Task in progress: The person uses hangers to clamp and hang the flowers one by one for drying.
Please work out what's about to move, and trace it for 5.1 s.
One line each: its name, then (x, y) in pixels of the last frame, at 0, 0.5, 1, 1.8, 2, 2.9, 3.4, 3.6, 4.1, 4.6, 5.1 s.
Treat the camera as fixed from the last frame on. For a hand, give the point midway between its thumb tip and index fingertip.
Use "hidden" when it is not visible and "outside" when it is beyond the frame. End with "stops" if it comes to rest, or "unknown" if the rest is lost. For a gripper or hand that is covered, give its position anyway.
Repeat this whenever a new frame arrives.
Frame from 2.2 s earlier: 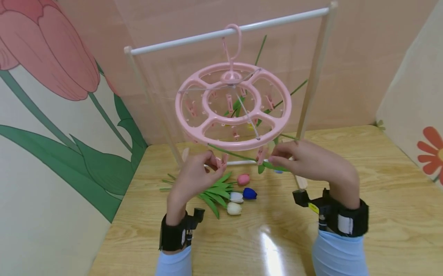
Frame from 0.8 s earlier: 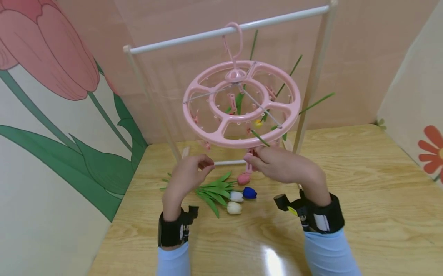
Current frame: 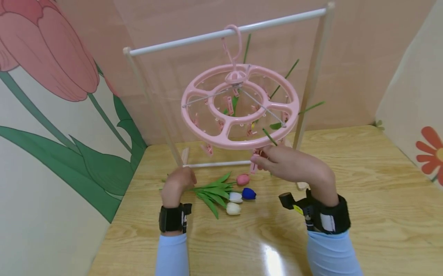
dark blue tulip: (215, 189) (214, 189) (214, 187) (230, 177) (233, 176) (253, 172) (254, 170) (254, 169) (254, 167) (251, 165) (247, 163)
left hand: (206, 185) (206, 187) (209, 184) (229, 175) (233, 174) (245, 168) (247, 166) (249, 166) (248, 163) (210, 143) (222, 153)

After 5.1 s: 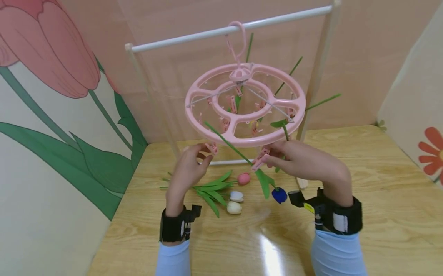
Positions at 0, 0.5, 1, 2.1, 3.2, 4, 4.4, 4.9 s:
dark blue tulip: (251, 163) (251, 162) (250, 159) (283, 138) stops
pale blue tulip: (208, 192) (208, 192) (208, 192) (208, 192) (208, 192) (208, 192) (211, 187) (213, 182)
left hand: (224, 152) (228, 155) (233, 162) (255, 169) (250, 172) (206, 184) (206, 186) (208, 178)
right hand: (273, 160) (274, 161) (275, 160) (254, 162) (262, 160) (266, 158) stops

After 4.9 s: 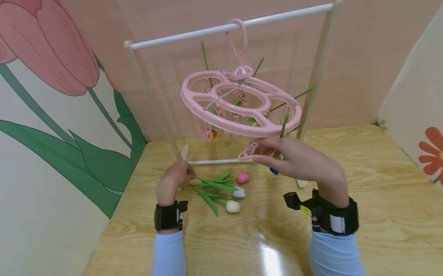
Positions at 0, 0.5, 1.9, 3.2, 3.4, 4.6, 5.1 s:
pale blue tulip: (208, 182) (211, 179) (230, 168) (235, 167) (238, 167) (224, 168) (229, 168)
left hand: (207, 177) (212, 175) (236, 166) (240, 165) (241, 164) (235, 169) (237, 171)

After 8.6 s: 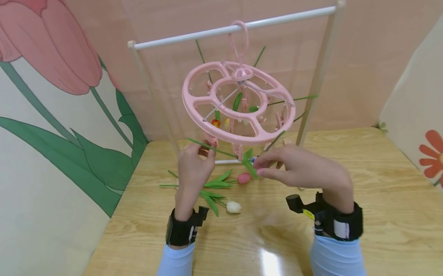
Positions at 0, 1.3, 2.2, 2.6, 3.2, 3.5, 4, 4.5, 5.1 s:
pink round clip hanger: (239, 101) (250, 102) stops
cream white tulip: (207, 195) (207, 195) (207, 194) (210, 185) (206, 178) (208, 175) (216, 164) (224, 158) (229, 156)
left hand: (226, 146) (222, 166) (202, 187) (206, 183) (208, 175) (214, 174) (227, 165) (234, 160) (236, 157)
right hand: (265, 172) (239, 149) (249, 149) stops

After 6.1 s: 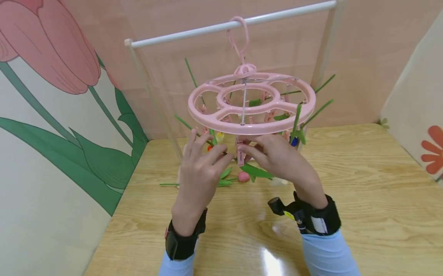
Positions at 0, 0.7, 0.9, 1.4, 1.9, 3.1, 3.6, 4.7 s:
cream white tulip: (234, 159) (232, 158) (231, 150) (236, 145) (239, 146) (271, 138) stops
left hand: (241, 154) (240, 151) (228, 144) (217, 132) (221, 133) (235, 155) (244, 158) (227, 157)
right hand: (250, 149) (248, 150) (248, 149) (255, 148) (258, 148) (237, 165) (243, 148) (251, 138)

